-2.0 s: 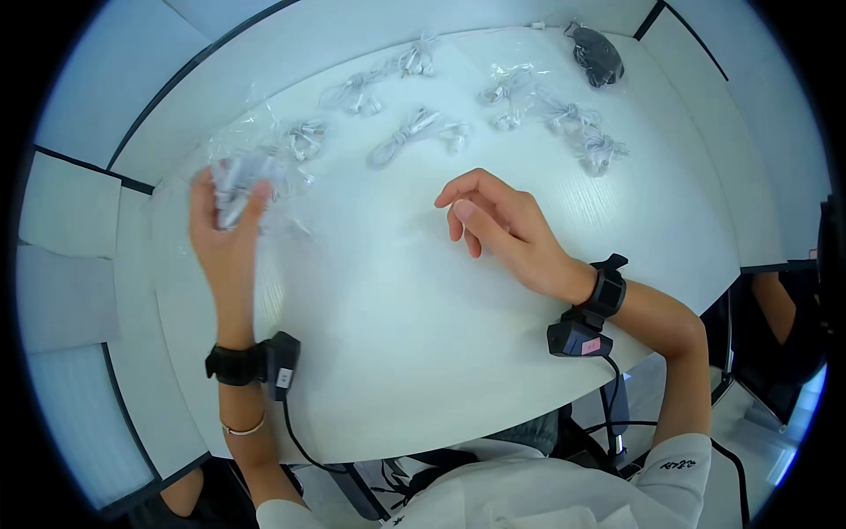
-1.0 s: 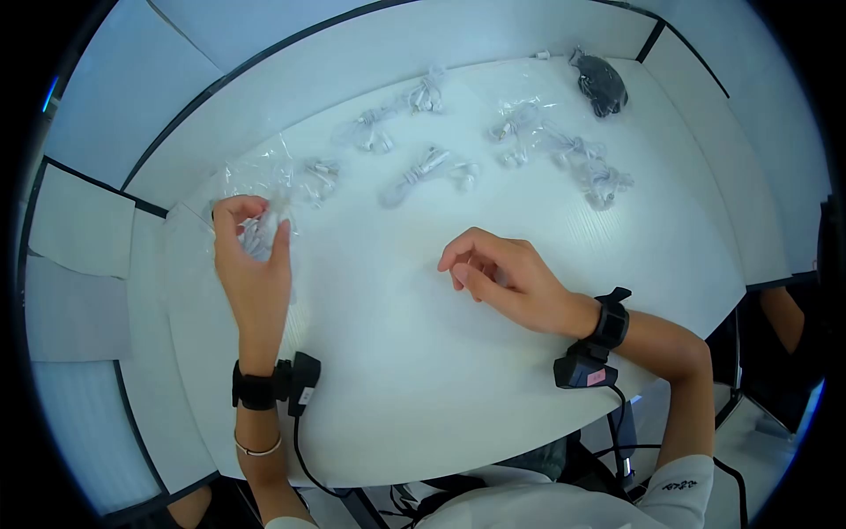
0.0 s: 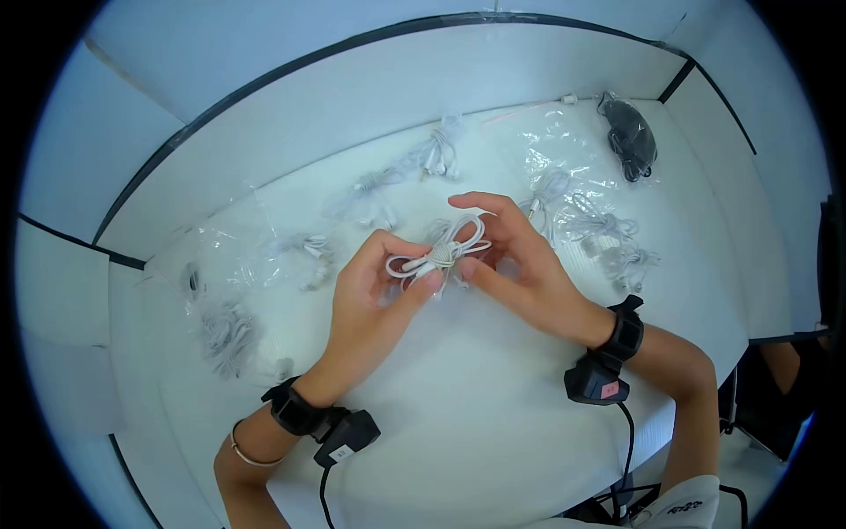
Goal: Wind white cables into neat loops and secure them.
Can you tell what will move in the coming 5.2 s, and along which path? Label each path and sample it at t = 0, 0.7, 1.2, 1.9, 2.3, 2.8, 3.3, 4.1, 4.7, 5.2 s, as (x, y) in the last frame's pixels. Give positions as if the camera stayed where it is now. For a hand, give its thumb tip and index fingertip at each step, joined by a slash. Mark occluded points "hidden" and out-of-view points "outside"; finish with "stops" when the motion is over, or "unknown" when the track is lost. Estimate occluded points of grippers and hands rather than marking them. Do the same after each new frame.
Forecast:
white coiled earphones: (440, 255) (427, 266) (428, 268) (439, 284) (437, 295) (429, 273) (431, 279) (421, 267) (430, 269) (428, 275)
left hand: (437, 278)/(425, 257) (432, 287)/(409, 260) (429, 290)/(411, 255) (425, 302)/(423, 270) (419, 306)/(415, 275) (426, 297)/(418, 267) (437, 301)/(420, 283) (429, 282)/(408, 273) (437, 287)/(421, 278) (430, 290)/(413, 272)
right hand: (467, 268)/(455, 210) (456, 293)/(458, 274) (463, 283)/(455, 270) (467, 289)/(447, 263) (466, 296)/(445, 270) (462, 284)/(453, 268) (462, 289)/(457, 276) (458, 284)/(451, 261) (460, 285)/(449, 259) (452, 310)/(444, 284)

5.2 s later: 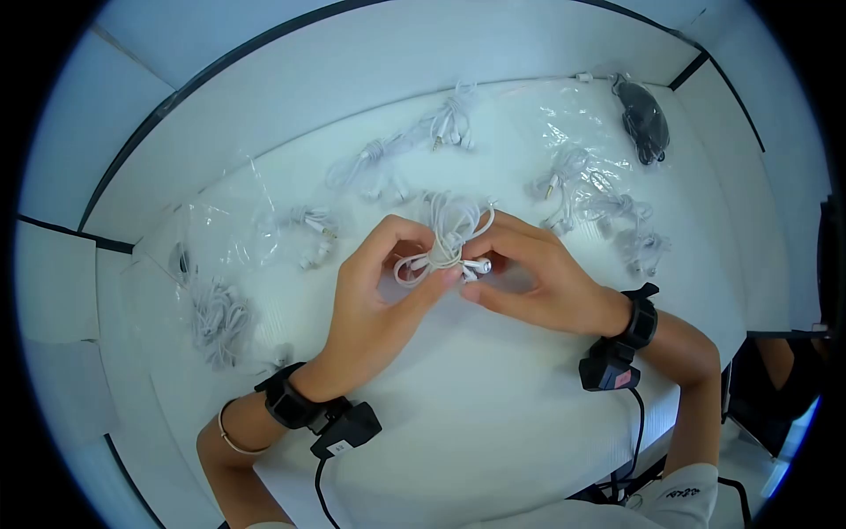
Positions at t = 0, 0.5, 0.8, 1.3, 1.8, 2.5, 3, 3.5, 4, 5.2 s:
white coiled earphones: (444, 254) (434, 242) (443, 248) (440, 243) (448, 250) (449, 261) (453, 265) (454, 267) (456, 270) (470, 285)
left hand: (451, 271)/(431, 252) (452, 266)/(430, 237) (456, 270)/(435, 247) (450, 262)/(423, 233) (449, 262)/(437, 236) (443, 263)/(434, 252) (448, 270)/(446, 258) (456, 282)/(451, 262) (462, 286)/(461, 263) (469, 301)/(463, 282)
right hand: (473, 293)/(466, 265) (484, 270)/(470, 247) (485, 267)/(468, 247) (485, 283)/(482, 251) (482, 292)/(489, 259) (487, 287)/(478, 265) (483, 282)/(484, 260) (483, 277)/(475, 251) (491, 273)/(495, 254) (488, 280)/(498, 257)

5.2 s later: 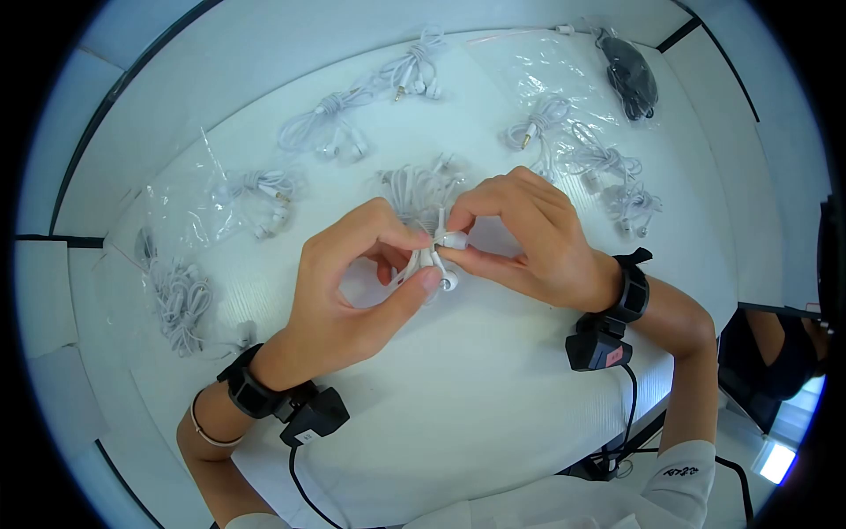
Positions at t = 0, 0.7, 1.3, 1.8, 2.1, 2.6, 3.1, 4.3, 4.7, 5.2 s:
white coiled earphones: (430, 257) (437, 254) (421, 231) (428, 238) (428, 242) stops
left hand: (429, 275)/(421, 253) (431, 257)/(410, 249) (425, 245)/(398, 223) (421, 242)/(417, 226) (422, 253)/(421, 232) (418, 254)/(412, 238) (417, 256)/(413, 236) (425, 255)/(418, 237) (422, 254)/(417, 246) (419, 250)/(409, 236)
right hand: (452, 250)/(460, 222) (450, 258)/(457, 236) (445, 257)/(456, 229) (450, 252)/(450, 215) (452, 255)/(454, 224) (453, 256)/(435, 228) (452, 248)/(443, 229) (458, 255)/(461, 230) (457, 256)/(460, 236) (453, 262)/(452, 240)

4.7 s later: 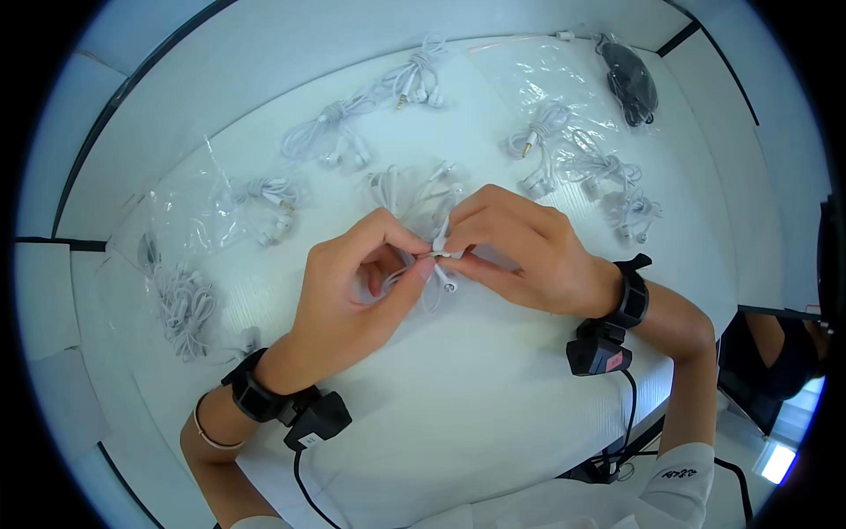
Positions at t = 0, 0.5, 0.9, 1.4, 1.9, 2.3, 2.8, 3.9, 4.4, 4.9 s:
white coiled earphones: (431, 261) (425, 259) (414, 254) (412, 250) (417, 252) (415, 247) (420, 246) (411, 232) (405, 221) (394, 226)
left hand: (421, 266)/(416, 257) (419, 261)/(409, 248) (415, 256)/(407, 238) (421, 262)/(418, 237) (425, 266)/(416, 239) (423, 265)/(412, 234) (418, 266)/(413, 234) (402, 246)/(399, 220) (402, 249)/(390, 212) (396, 244)/(375, 220)
right hand: (456, 267)/(458, 248) (451, 273)/(451, 251) (453, 259)/(443, 233) (452, 260)/(456, 233) (449, 271)/(436, 227) (448, 252)/(440, 234) (457, 240)/(453, 222) (481, 200)/(473, 163) (489, 218)/(460, 194) (469, 277)/(458, 275)

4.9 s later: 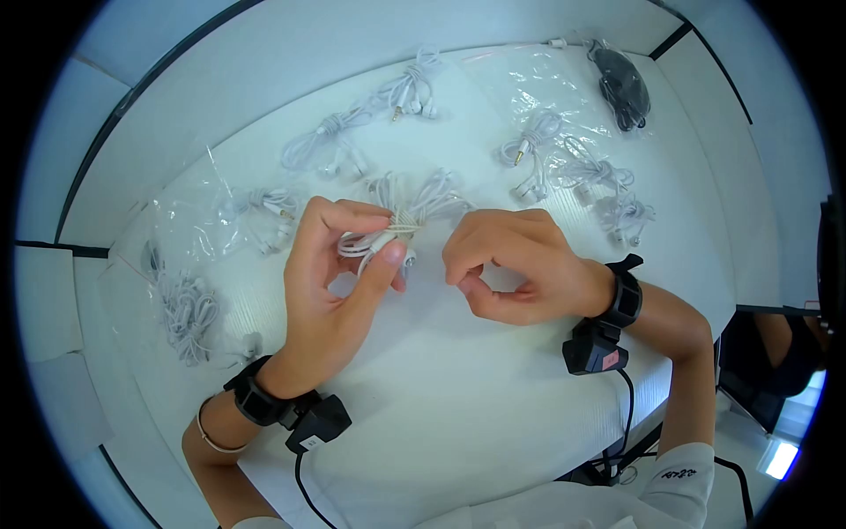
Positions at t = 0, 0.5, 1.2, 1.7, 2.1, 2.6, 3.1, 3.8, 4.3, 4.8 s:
white coiled earphones: (397, 233) (412, 238) (408, 250) (405, 251) (407, 250) (405, 248) (409, 259) (411, 260) (406, 262) (404, 262)
left hand: (399, 250)/(379, 227) (412, 258)/(404, 242) (412, 253)/(401, 240) (410, 258)/(400, 245) (413, 255)/(406, 245) (412, 259)/(405, 244) (418, 269)/(407, 246) (421, 270)/(415, 247) stops
right hand: (468, 281)/(459, 279) (442, 281)/(445, 244) (443, 281)/(443, 251) (447, 272)/(433, 248) (449, 258)/(435, 240) (450, 256)/(439, 234) (452, 264)/(440, 246) (450, 263)/(448, 253) (454, 256)/(444, 248) (447, 264)/(441, 249)

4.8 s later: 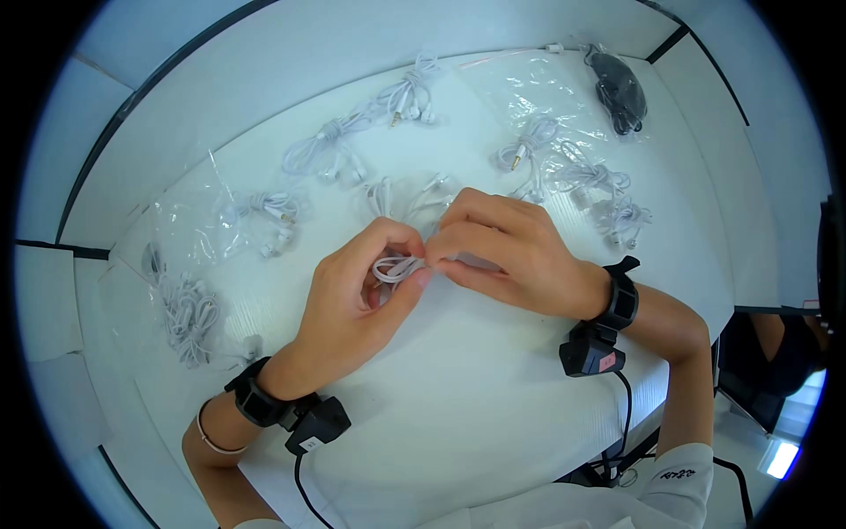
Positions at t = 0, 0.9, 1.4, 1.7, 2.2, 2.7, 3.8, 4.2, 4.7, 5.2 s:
white coiled earphones: (404, 267) (404, 266) (411, 265) (409, 265) (409, 264) (407, 237) (389, 272) (392, 273) (350, 274) (373, 287)
left hand: (420, 278)/(415, 258) (413, 269)/(407, 258) (424, 275)/(416, 259) (422, 273)/(415, 259) (422, 274)/(417, 257) (398, 262)/(384, 234) (397, 279)/(375, 257) (414, 297)/(414, 252) (397, 259)/(372, 257) (412, 281)/(417, 254)
right hand: (446, 269)/(440, 254) (452, 264)/(436, 258) (461, 261)/(453, 262) (457, 264)/(444, 258) (453, 263)/(451, 256) (459, 248)/(439, 187) (454, 276)/(471, 271) (454, 263)/(475, 260) (462, 247)/(477, 249) (463, 242)/(477, 244)

